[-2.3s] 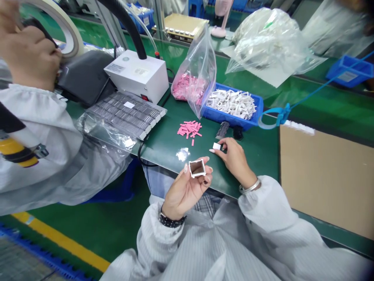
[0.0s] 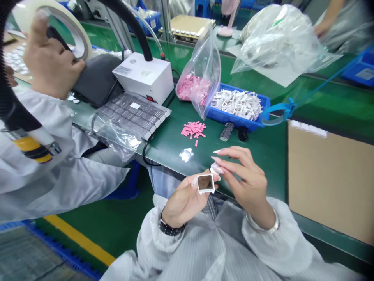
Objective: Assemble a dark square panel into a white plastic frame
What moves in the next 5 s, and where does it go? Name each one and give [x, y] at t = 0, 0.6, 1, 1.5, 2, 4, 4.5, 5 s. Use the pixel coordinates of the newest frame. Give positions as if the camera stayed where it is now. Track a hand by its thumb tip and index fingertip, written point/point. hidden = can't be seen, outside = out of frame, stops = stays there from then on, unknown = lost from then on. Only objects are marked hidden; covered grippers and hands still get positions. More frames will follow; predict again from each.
white plastic frame with dark panel: [205, 183] [193, 181] [187, 183] [170, 175] [152, 166] [143, 157] [183, 171] [222, 178]
white square backing plate: [217, 169] [203, 166] [196, 168] [191, 163] [170, 151] [157, 137] [201, 152] [247, 162]
left hand: [197, 178]/[210, 175] [185, 181]/[198, 173] [181, 179]/[193, 173] unknown
right hand: [220, 167]/[211, 162] [212, 171]/[202, 162] [205, 174]/[195, 167] [198, 162]/[191, 163] [171, 156]/[172, 162] unknown

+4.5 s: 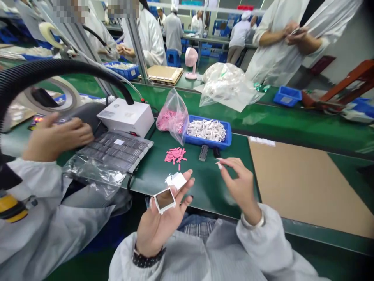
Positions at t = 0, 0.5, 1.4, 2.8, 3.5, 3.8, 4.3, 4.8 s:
white plastic frame with dark panel: [165, 200] [194, 199] [207, 194] [212, 202] [203, 192] [190, 198] [184, 202] [189, 200]
white square backing plate: [178, 181] [209, 183] [218, 195] [212, 200] [202, 191] [190, 196] [184, 200] [189, 199]
small pink strip: hidden hidden hidden hidden hidden [186, 159] [197, 168] [199, 203]
left hand: [153, 197]/[174, 191] [183, 192]/[204, 195] [201, 192]/[214, 188] [205, 198]/[218, 197] [198, 191]/[204, 188] [183, 195]/[196, 185] [176, 198]/[185, 187] [182, 199]/[190, 188]
right hand: [222, 166]/[218, 163] [218, 197]/[211, 169] [219, 199]/[212, 190] [213, 208]/[204, 195] [197, 166]/[191, 172] [187, 161]/[185, 160] [198, 168]/[201, 169] [213, 204]/[203, 207]

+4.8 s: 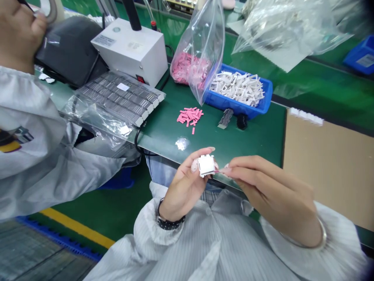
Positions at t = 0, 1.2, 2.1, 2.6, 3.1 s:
white plastic frame with dark panel: [206, 165] [226, 165] [218, 161] [227, 173] [220, 190]
white square backing plate: [206, 164] [226, 164] [218, 159] [227, 171] [219, 189]
small pink strip: [219, 171] [225, 173] [229, 178] [232, 180] [229, 189]
left hand: [199, 162]/[209, 152] [219, 160]/[226, 152] [213, 157]/[216, 147] [223, 172]/[225, 153] [226, 197]/[235, 180]
right hand: [239, 176]/[225, 177] [236, 173]/[234, 179] [224, 177]/[221, 169] [234, 178]/[236, 177] [232, 182]/[227, 161]

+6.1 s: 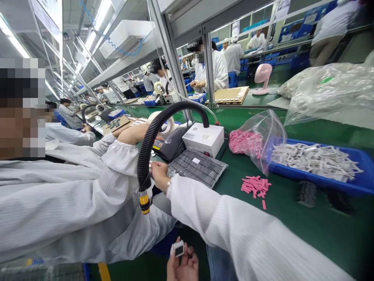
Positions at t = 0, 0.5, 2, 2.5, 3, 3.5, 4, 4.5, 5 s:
white plastic frame with dark panel: [179, 249] [199, 217] [267, 224] [271, 226] [271, 226] [276, 227] [289, 231] [299, 239] [309, 239]
small green circuit board: hidden [223, 205] [273, 216] [275, 216] [273, 215] [278, 214] hidden hidden hidden
left hand: [177, 247]/[177, 237] [194, 217]/[197, 211] [254, 219]/[262, 216] [258, 220]/[266, 218] [258, 221]/[265, 219] [258, 221]/[268, 215] [273, 229]/[279, 219] [282, 235]/[286, 223] [299, 240]/[293, 220]

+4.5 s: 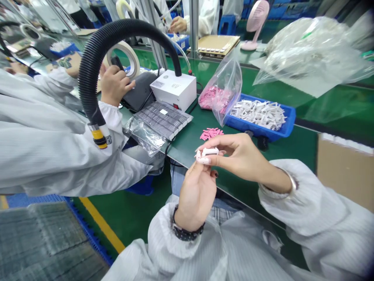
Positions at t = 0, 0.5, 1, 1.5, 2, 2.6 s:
white plastic frame with dark panel: [209, 153] [217, 154] [244, 154] [341, 171] outside outside
white square backing plate: hidden hidden hidden [339, 171] outside outside
left hand: [203, 155]/[207, 146] [213, 157]/[213, 146] [235, 154]/[244, 151] [328, 179]/[350, 158] [321, 184]/[344, 161] [280, 181]/[289, 178]
right hand: [200, 162]/[198, 155] [210, 161]/[204, 153] [238, 159]/[231, 152] [353, 185]/[339, 160] outside outside

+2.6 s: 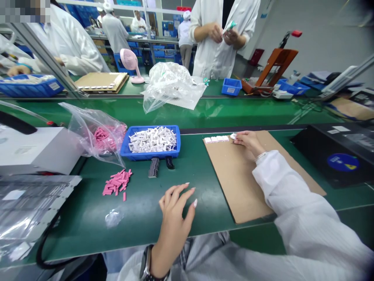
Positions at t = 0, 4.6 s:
right hand: [234, 133]/[234, 134] [175, 177]/[180, 172]

